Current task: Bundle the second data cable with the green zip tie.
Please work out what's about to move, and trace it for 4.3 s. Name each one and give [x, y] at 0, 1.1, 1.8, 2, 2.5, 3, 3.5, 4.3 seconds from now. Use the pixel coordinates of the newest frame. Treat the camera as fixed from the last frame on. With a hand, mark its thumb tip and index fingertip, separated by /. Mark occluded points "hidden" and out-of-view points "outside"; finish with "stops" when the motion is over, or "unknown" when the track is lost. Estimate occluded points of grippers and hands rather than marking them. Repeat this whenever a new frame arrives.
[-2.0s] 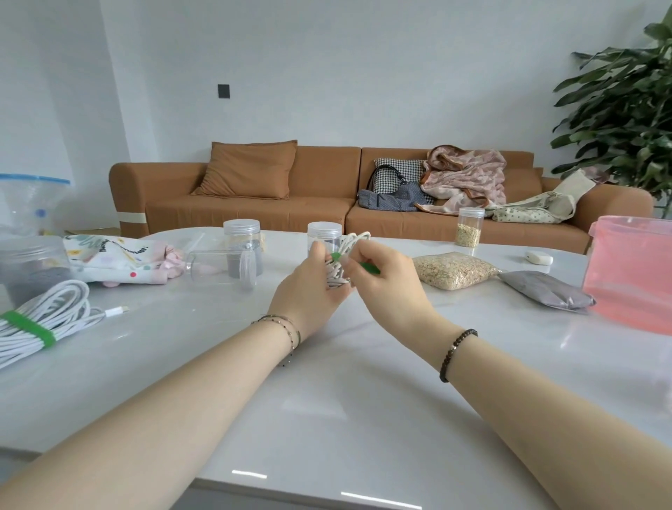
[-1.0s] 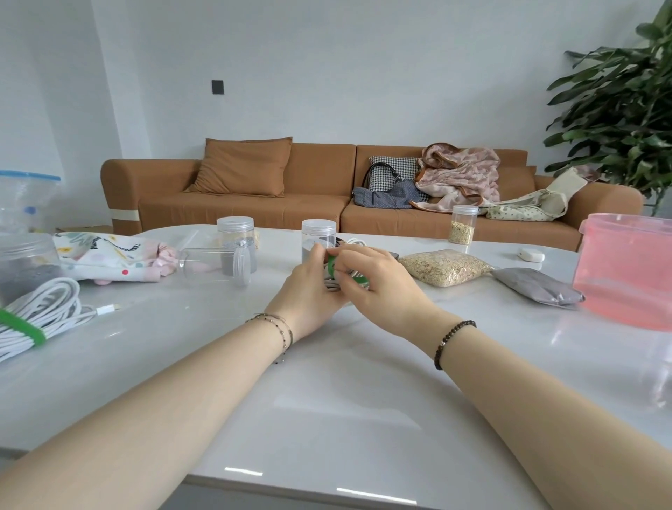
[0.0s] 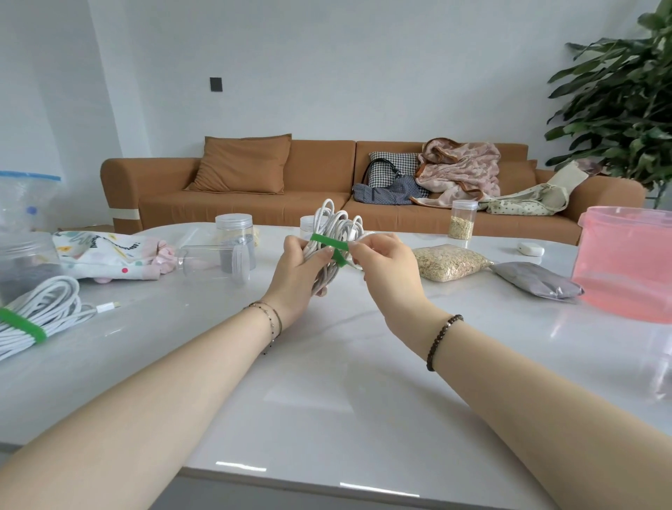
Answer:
coiled white data cable: [330, 242] [321, 240] [329, 246] [336, 249] [341, 254] stops
green cable tie: [331, 243] [322, 244] [332, 247] [334, 246] [343, 251] [341, 250] [348, 256] [344, 251]
left hand: [328, 248]/[313, 253] [325, 233]/[305, 244] [326, 233]/[334, 249] [322, 232]/[346, 247] [341, 242]/[359, 252] [333, 239]/[352, 257] [343, 240]/[361, 259] [338, 243]/[356, 259]
right hand: [352, 243]/[351, 261] [345, 243]/[344, 261] [347, 255]/[344, 269] [347, 252]/[345, 264] [348, 247]/[360, 260] [350, 254]/[356, 264] [354, 256]/[356, 268] [353, 246]/[357, 250]

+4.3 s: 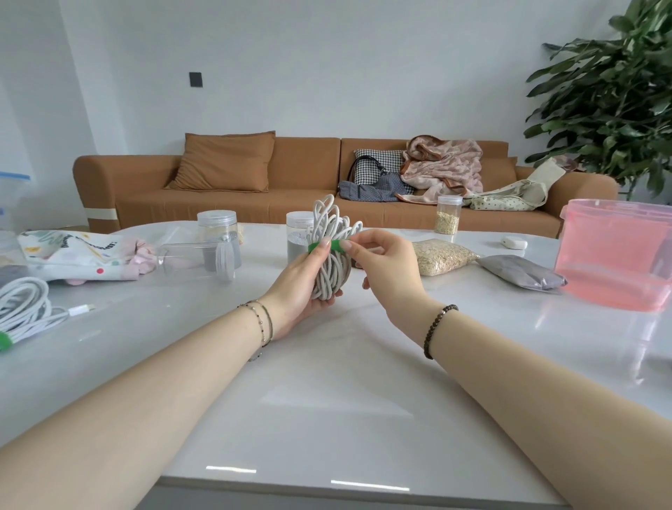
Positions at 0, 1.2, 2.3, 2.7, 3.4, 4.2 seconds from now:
coiled white data cable: [331, 250] [333, 244] [338, 247] [337, 248] [344, 244] [335, 243]
left hand: [327, 238]/[345, 254] [336, 234]/[339, 241] [331, 243]/[339, 253] [327, 248]/[334, 250] [328, 240]/[336, 257] [317, 240]/[330, 247]
right hand: [342, 240]/[346, 245] [342, 237]/[330, 254] [341, 238]/[348, 257] [340, 241]/[343, 244] [354, 235]/[356, 253] [335, 242]/[322, 256]

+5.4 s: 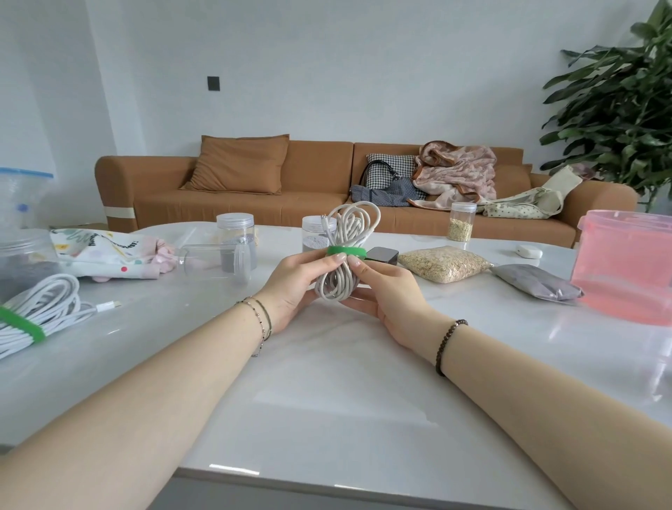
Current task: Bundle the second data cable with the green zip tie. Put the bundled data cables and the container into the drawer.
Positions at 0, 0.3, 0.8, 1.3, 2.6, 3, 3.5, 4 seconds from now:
coiled white data cable: [344, 250] [347, 254] [346, 252] [348, 254] [167, 285] [160, 293] [160, 293] hidden
green cable tie: [346, 251] [347, 254] [349, 254] [344, 255] [116, 298] [100, 308] stops
left hand: [345, 260]/[354, 258] [343, 251]/[353, 257] [344, 250]/[355, 259] [341, 251]/[352, 259] [150, 311]/[115, 286] [253, 328]/[262, 299] [452, 309]/[430, 306] [480, 286]/[485, 318]
right hand: [349, 261]/[338, 263] [348, 251]/[337, 269] [347, 251]/[337, 263] [345, 249]/[338, 263] [264, 311]/[279, 318] [326, 310]/[322, 319] [505, 294]/[489, 286] [608, 244]/[606, 215]

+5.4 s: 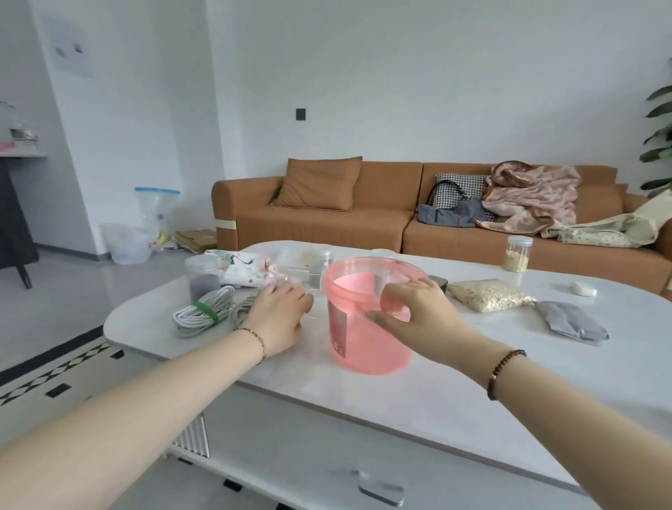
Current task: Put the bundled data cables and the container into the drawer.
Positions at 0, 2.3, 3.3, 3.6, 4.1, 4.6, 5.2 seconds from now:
coiled white data cable: [246, 311] [366, 342] stops
coiled white data cable with green tie: [204, 310] hidden [224, 306] [232, 314] [279, 231] [361, 292] [364, 294]
pink plastic bucket: [373, 313] [407, 317] [364, 318] stops
left hand: [291, 323]/[302, 314] [393, 258]/[394, 267] [210, 322]/[203, 295] [230, 336]/[217, 308] [283, 253]/[267, 227] [358, 290]/[373, 286] [360, 294]/[377, 294]
right hand: [370, 311]/[389, 316] [425, 336]/[441, 307] [378, 368]/[398, 322] [381, 366]/[401, 324] [387, 360]/[404, 323] [389, 362]/[404, 321] [392, 358]/[406, 322]

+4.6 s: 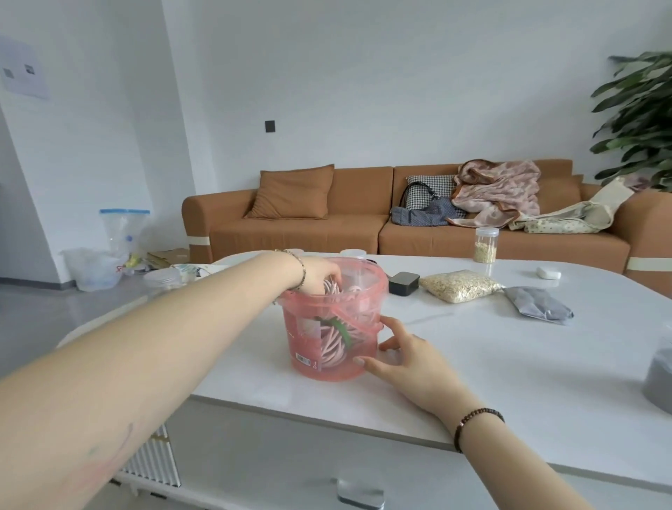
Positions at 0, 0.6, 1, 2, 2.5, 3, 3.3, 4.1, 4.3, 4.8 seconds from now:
pink plastic bucket: [334, 319] [335, 319] [318, 320] stops
white drawer with metal handle: [360, 478] [360, 478] [360, 478] [360, 478] [356, 484] outside outside outside outside outside
left hand: [325, 290]/[341, 285] [327, 293]/[346, 293] [312, 245]/[331, 248] [215, 448]/[225, 444] [286, 485]/[303, 442] [299, 476]/[293, 448] [285, 508]/[275, 481] outside outside outside
right hand: [358, 359]/[373, 316] [361, 354]/[375, 317] [370, 367]/[400, 313] [290, 461]/[303, 427] outside/[344, 493] [364, 430]/[385, 458] [378, 478]/outside outside outside outside

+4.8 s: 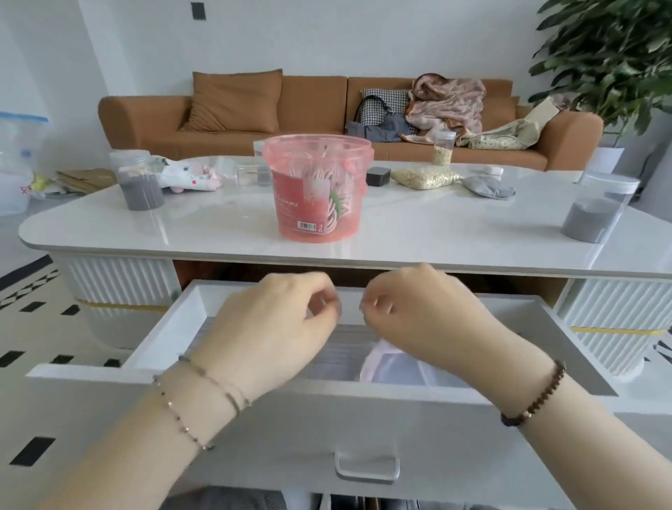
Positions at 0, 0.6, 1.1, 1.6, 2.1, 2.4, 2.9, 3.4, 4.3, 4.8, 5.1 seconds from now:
coiled white data cable: [335, 208] [333, 213] [379, 184] hidden hidden hidden [532, 322] [549, 315] [532, 361] [530, 344] [544, 347]
green cable tie: [337, 203] hidden hidden hidden hidden hidden hidden hidden [511, 375] [518, 365] [523, 359]
coiled white data cable with green tie: [315, 179] [322, 182] [344, 158] [466, 258] [513, 313] [521, 295] [483, 308] [504, 303] [484, 341] [487, 329] [491, 330]
pink plastic bucket: [318, 187] [323, 184] [363, 174] [476, 246] [521, 311] [532, 318] [515, 323] [531, 321] [512, 347] [517, 338] [527, 340]
left hand: [339, 294]/[334, 308] [310, 180]/[310, 162] [344, 202]/[371, 191] [517, 215]/[536, 184] [559, 287]/[579, 261] [542, 339]/[563, 316] [454, 330]/[477, 338] [449, 300]/[485, 328] [448, 345]/[477, 359] [470, 347]/[482, 348] [494, 365]/[497, 352]
right hand: [372, 299]/[372, 311] [333, 185]/[345, 166] [405, 214]/[418, 219] [585, 224]/[566, 203] [655, 296]/[603, 280] [626, 327]/[617, 318] [642, 352]/[620, 354] [639, 355]/[640, 364] [585, 388]/[581, 393] [567, 355]/[560, 362] [528, 293]/[531, 312]

